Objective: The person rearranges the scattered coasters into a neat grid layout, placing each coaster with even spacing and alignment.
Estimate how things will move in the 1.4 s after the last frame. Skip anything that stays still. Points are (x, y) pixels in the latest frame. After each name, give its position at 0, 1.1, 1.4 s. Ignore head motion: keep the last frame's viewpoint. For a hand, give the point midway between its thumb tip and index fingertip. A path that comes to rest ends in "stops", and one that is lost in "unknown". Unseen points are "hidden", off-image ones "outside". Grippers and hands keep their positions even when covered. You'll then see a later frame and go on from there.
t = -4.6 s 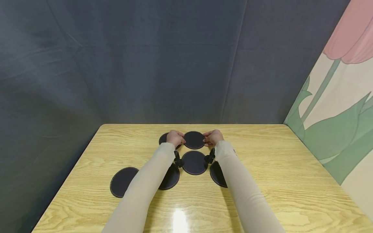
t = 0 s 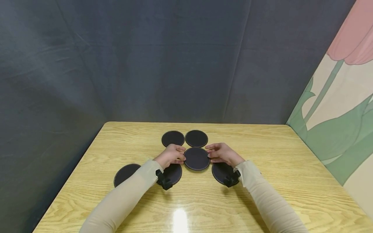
round black coaster: (197, 159) (198, 148) (201, 144)
left hand: (190, 154) (191, 144) (194, 139)
right hand: (211, 152) (213, 144) (218, 141)

